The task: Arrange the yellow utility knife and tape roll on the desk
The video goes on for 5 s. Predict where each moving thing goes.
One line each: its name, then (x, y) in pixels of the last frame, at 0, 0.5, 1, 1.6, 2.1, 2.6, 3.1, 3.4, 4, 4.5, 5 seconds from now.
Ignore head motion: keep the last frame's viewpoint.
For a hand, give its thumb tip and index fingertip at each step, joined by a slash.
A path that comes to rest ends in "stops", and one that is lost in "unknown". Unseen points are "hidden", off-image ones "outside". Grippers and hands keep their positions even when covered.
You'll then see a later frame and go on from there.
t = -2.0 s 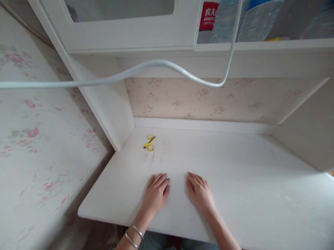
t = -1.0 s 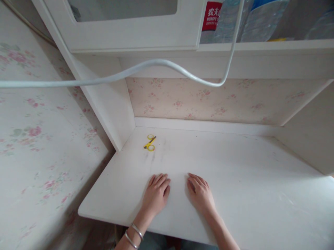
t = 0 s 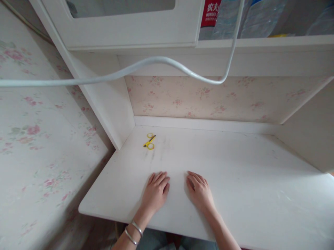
yellow utility knife: (149, 141) (149, 141) (149, 141) (152, 139) (169, 162) (188, 181) stops
yellowish clear tape roll: (150, 135) (150, 135) (150, 135) (151, 135) (164, 156) (181, 173) (182, 176) (181, 176) (196, 177) stops
yellowish clear tape roll: (150, 147) (150, 147) (150, 147) (152, 145) (173, 167) (194, 180) (194, 180) (195, 180) (198, 182) (195, 181) (194, 181)
left hand: (167, 184)/(172, 179) (168, 184)/(172, 179) (164, 179)/(169, 178) (152, 145)/(154, 138) (170, 165)/(170, 160) (187, 182)/(189, 177) (183, 182)/(187, 175) (180, 181)/(181, 179) (198, 185)/(200, 182) (187, 186)/(188, 180) (187, 187)/(188, 183)
right hand: (189, 180)/(186, 177) (189, 180)/(186, 177) (189, 180)/(186, 177) (189, 177)/(187, 177) (189, 181)/(185, 174) (196, 186)/(192, 181) (197, 187)/(194, 178) (201, 187)/(196, 179) (200, 187)/(195, 176) (199, 184)/(196, 179) (196, 185)/(193, 180)

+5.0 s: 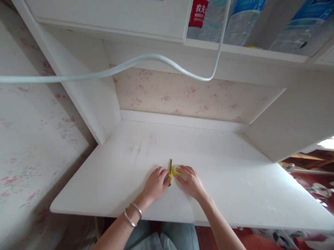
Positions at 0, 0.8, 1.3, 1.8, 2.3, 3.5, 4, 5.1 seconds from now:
yellow utility knife: (170, 172) (170, 172) (170, 172) (172, 171) (208, 166) (211, 170) stops
yellowish clear tape roll: (177, 169) (184, 168) (217, 163) (217, 167) stops
yellowish clear tape roll: (176, 172) (184, 171) (216, 166) (217, 169) stops
left hand: (170, 178)/(171, 174) (170, 177)/(171, 174) (169, 177)/(171, 173) (175, 176)/(170, 178) (214, 175)/(207, 175) (164, 185)/(162, 192) (165, 188)/(164, 192) (165, 188)/(163, 192)
right hand: (178, 176)/(176, 171) (184, 173)/(183, 169) (215, 166)/(219, 160) (222, 168)/(226, 164) (230, 166)/(229, 166) (226, 169)/(223, 170) (175, 176)/(172, 176) (175, 178)/(174, 178)

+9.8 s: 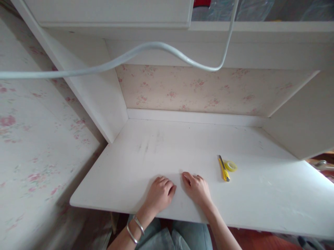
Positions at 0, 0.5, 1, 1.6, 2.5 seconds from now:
yellow utility knife: (224, 169) (224, 169) (224, 169) (224, 169) (188, 155)
yellowish clear tape roll: (231, 165) (231, 165) (231, 165) (231, 165) (219, 160)
yellowish clear tape roll: (230, 168) (230, 168) (230, 168) (230, 168) (218, 163)
left hand: (174, 186)/(173, 191) (174, 187)/(173, 191) (175, 186)/(173, 191) (185, 187)/(186, 190) (184, 161)/(188, 162)
right hand: (185, 177)/(183, 177) (185, 177)/(183, 177) (185, 177)/(183, 177) (201, 172)/(198, 172) (216, 162)/(217, 156)

